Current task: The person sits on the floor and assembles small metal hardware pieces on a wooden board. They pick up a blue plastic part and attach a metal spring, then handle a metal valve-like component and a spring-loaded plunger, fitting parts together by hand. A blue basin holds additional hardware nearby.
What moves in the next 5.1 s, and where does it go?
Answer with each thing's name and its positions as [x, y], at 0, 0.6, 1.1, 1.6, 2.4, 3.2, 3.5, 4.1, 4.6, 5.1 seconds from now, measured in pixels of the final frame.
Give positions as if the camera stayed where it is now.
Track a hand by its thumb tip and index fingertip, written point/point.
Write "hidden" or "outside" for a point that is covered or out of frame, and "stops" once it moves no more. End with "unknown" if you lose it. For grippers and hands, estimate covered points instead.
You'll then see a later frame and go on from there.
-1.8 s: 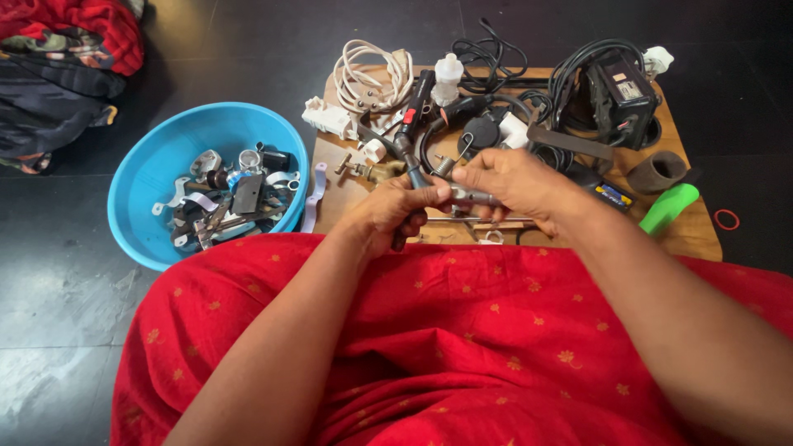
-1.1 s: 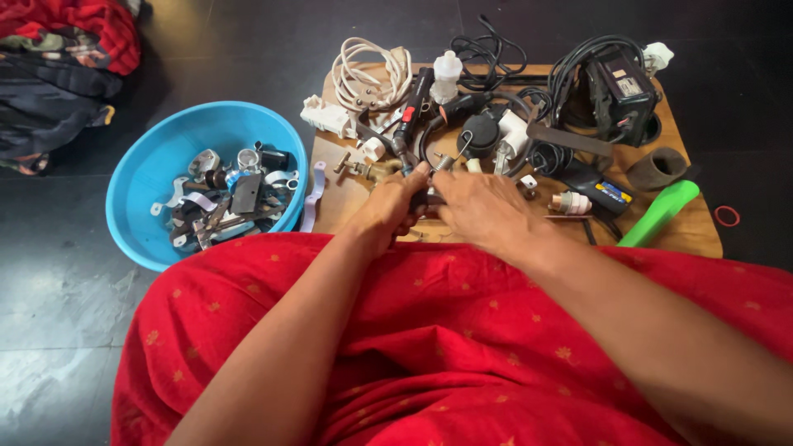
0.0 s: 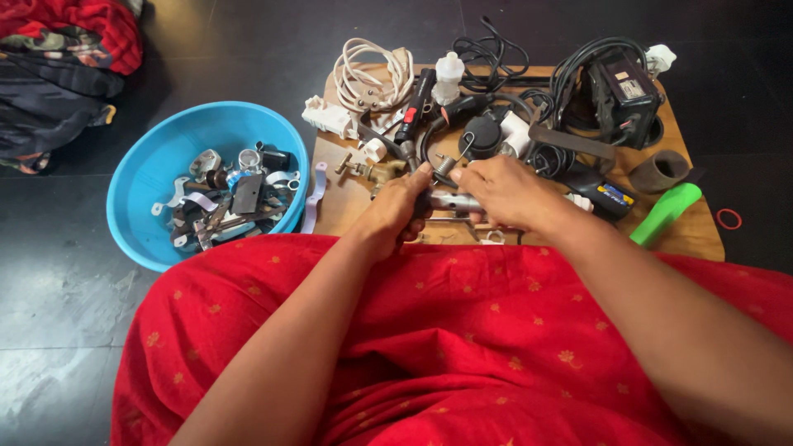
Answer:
dark Y-shaped socket wrench: [416, 176] [424, 167] [424, 167] [419, 170] [406, 157] [410, 143] [414, 146] [420, 155] [423, 154] [426, 159]
silver metal cylindrical fitting: [457, 201] [478, 221] [470, 221] [460, 200] [444, 167] [443, 157] [444, 170] [432, 171] [448, 174] [457, 181]
left hand: [424, 164]/[429, 198] [438, 166]/[442, 180] [433, 164]/[439, 191] [431, 167]/[430, 195] [424, 162]/[422, 178] [408, 147]/[414, 179] [412, 154]/[414, 182] [414, 164]/[415, 191] [419, 162]/[417, 190] [420, 167]/[418, 198]
right hand: [454, 179]/[462, 200] [435, 207]/[448, 231] [437, 204]/[451, 226] [433, 214]/[453, 203] [452, 178]/[454, 157] [433, 170]/[454, 137] [442, 152]/[447, 177] [426, 179]/[442, 172] [436, 185]/[453, 162] [443, 167]/[450, 198]

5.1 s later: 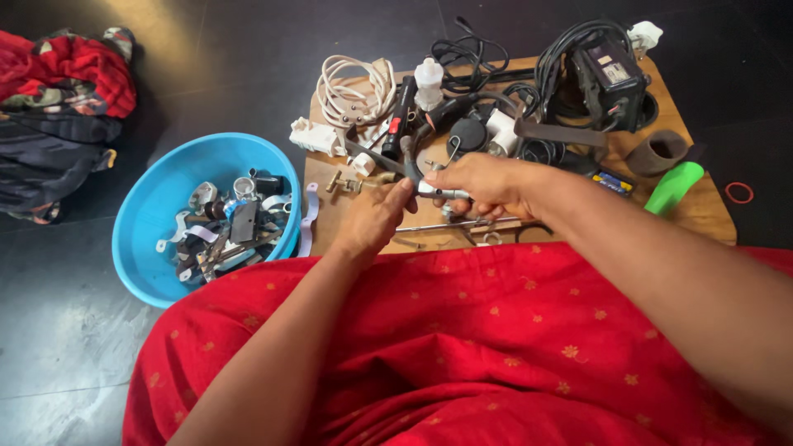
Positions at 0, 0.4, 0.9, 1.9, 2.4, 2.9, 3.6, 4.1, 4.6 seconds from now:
silver metal cylindrical fitting: [445, 191] [441, 190] [420, 181] [428, 191] [427, 181] [434, 189] [428, 191] [428, 184] [440, 196]
left hand: [406, 182]/[409, 211] [404, 175]/[403, 202] [395, 176]/[402, 205] [407, 180]/[405, 209] [393, 173]/[402, 205] [399, 177]/[400, 208] [397, 176]/[400, 208] [397, 176]/[400, 205] [399, 183]/[399, 205]
right hand: [429, 178]/[440, 208] [429, 172]/[432, 202] [421, 196]/[435, 177] [416, 200]/[429, 190] [424, 194]/[431, 167] [422, 179]/[441, 206] [417, 180]/[434, 202] [414, 196]/[427, 169] [432, 173]/[438, 212]

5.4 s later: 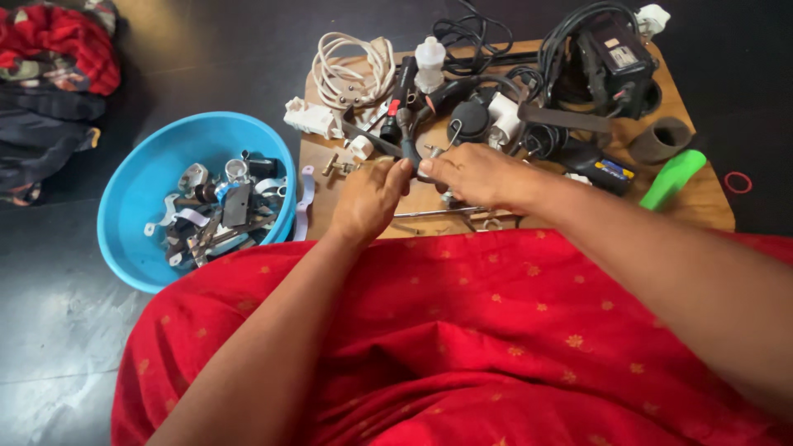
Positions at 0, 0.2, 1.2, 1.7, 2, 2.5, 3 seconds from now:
silver metal cylindrical fitting: [429, 175] [444, 176] [452, 182] [434, 171] [438, 160] [440, 161] [463, 191]
left hand: [404, 160]/[402, 186] [406, 160]/[403, 180] [409, 163]/[411, 182] [406, 169]/[407, 187] [419, 162]/[411, 175] [423, 154]/[419, 171] [420, 161]/[411, 182]
right hand: [422, 162]/[440, 188] [435, 149]/[442, 198] [439, 154]/[439, 194] [435, 185]/[441, 165] [449, 176]/[439, 149] [441, 174]/[436, 148] [441, 168]/[440, 195]

